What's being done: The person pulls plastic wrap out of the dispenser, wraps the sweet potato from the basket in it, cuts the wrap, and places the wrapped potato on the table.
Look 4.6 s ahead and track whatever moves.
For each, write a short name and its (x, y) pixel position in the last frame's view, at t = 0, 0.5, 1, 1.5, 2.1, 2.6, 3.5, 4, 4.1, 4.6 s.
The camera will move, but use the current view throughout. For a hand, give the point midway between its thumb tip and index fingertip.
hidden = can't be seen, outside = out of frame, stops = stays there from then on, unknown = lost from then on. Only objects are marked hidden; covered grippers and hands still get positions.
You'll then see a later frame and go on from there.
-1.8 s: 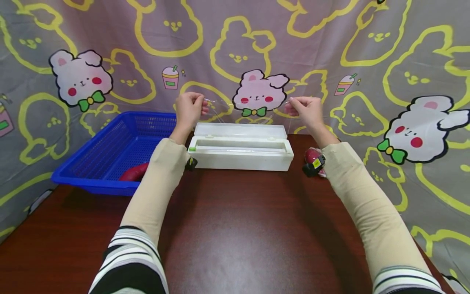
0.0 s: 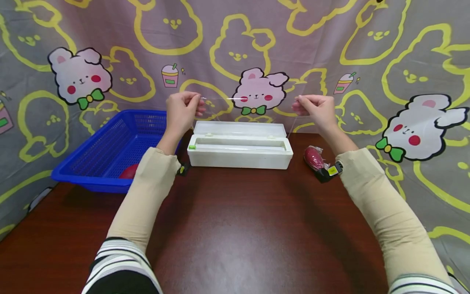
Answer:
clear plastic wrap sheet: (246, 121) (245, 146) (245, 169) (243, 182) (242, 184) stops
left hand: (201, 96) (200, 140) (202, 175) (200, 192) (202, 200) (203, 201) (154, 149) (136, 146) (135, 148) (133, 161)
right hand: (296, 98) (304, 144) (300, 179) (289, 198) (282, 204) stops

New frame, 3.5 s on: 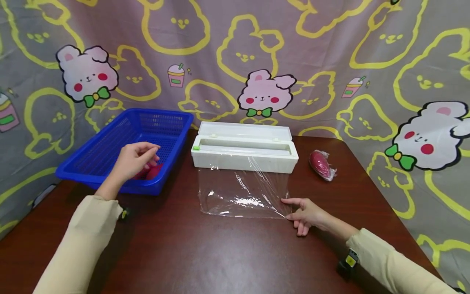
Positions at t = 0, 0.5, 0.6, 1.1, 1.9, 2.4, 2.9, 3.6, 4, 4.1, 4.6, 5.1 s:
red sweet potato: (140, 172) (140, 172) (140, 172) (140, 172) (143, 169) (144, 168) (143, 153) (182, 138) (218, 157) (225, 162) (246, 186) (249, 197)
left hand: (158, 149) (140, 146) (140, 147) (138, 161) (140, 169) (141, 170) (140, 147) (179, 135) (218, 153) (224, 158) (247, 184) (250, 194)

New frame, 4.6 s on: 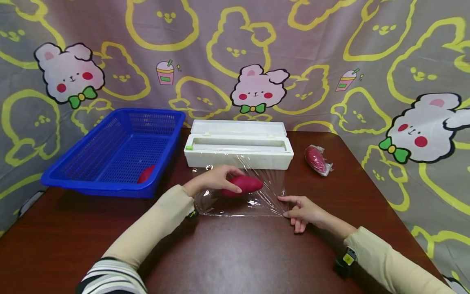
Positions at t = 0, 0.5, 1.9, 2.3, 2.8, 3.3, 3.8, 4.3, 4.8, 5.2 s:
clear plastic wrap sheet: (242, 185) (242, 183) (242, 183) (241, 181) (241, 181) (241, 179) (242, 178) (242, 176) (243, 170) (242, 169)
red sweet potato: (242, 185) (245, 197) (243, 198) (243, 198) (243, 198) (244, 193) (244, 189) (243, 180) (243, 171) (242, 169)
left hand: (242, 183) (245, 194) (199, 211) (200, 208) (201, 205) (201, 201) (201, 191) (206, 184) (210, 179) (209, 170)
right hand: (280, 208) (280, 208) (284, 221) (284, 216) (283, 214) (284, 205) (284, 201) (281, 191) (277, 178) (277, 170)

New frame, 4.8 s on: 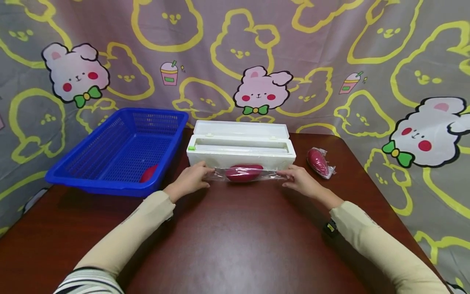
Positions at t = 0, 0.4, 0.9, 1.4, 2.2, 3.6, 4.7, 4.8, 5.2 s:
clear plastic wrap sheet: (245, 171) (244, 170) (243, 168) (243, 164) (244, 163) (244, 155) (244, 160) (244, 161) (243, 168)
red sweet potato: (245, 172) (244, 170) (243, 168) (243, 164) (243, 163) (244, 154) (243, 160) (243, 161) (243, 168)
left hand: (212, 179) (211, 171) (211, 169) (211, 163) (215, 160) (224, 157) (227, 159) (227, 160) (227, 168)
right hand: (279, 179) (279, 171) (279, 169) (281, 163) (279, 162) (266, 157) (261, 161) (261, 161) (261, 169)

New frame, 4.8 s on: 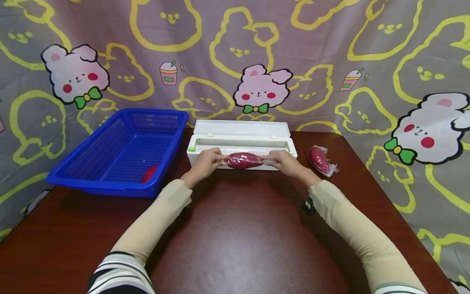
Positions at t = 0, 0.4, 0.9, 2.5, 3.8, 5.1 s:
clear plastic wrap sheet: (245, 160) (243, 167) stops
red sweet potato: (244, 160) (243, 167) (244, 170) (237, 172) (226, 170) (226, 170)
left hand: (228, 160) (228, 167) (225, 170) (201, 146) stops
right hand: (262, 160) (261, 168) (260, 172) (251, 171) (208, 145) (197, 148)

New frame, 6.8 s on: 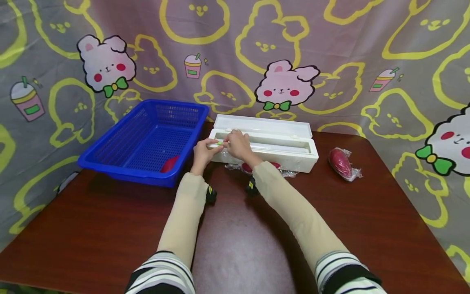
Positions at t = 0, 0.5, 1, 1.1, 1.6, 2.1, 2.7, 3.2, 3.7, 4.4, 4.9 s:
clear plastic wrap sheet: (245, 167) (245, 167) (245, 167) (245, 167) (245, 167) (245, 167) (245, 167) (266, 166) (267, 166) (267, 168) (268, 172)
red sweet potato: (248, 167) (248, 167) (248, 167) (248, 167) (248, 167) (248, 167) (248, 167) (248, 167) (248, 167) (277, 169) (278, 175)
green slide cutter: (220, 145) (251, 146) (289, 148) (290, 148) (292, 149) (307, 151) (314, 151) stops
left hand: (219, 144) (220, 145) (221, 145) (220, 146) (220, 146) (221, 146) (221, 147) (228, 145) (233, 138) (251, 169) (251, 174)
right hand: (223, 145) (253, 147) (291, 148) (292, 149) (294, 150) (308, 150) (318, 151) (288, 161) (287, 164) (279, 169) (278, 172)

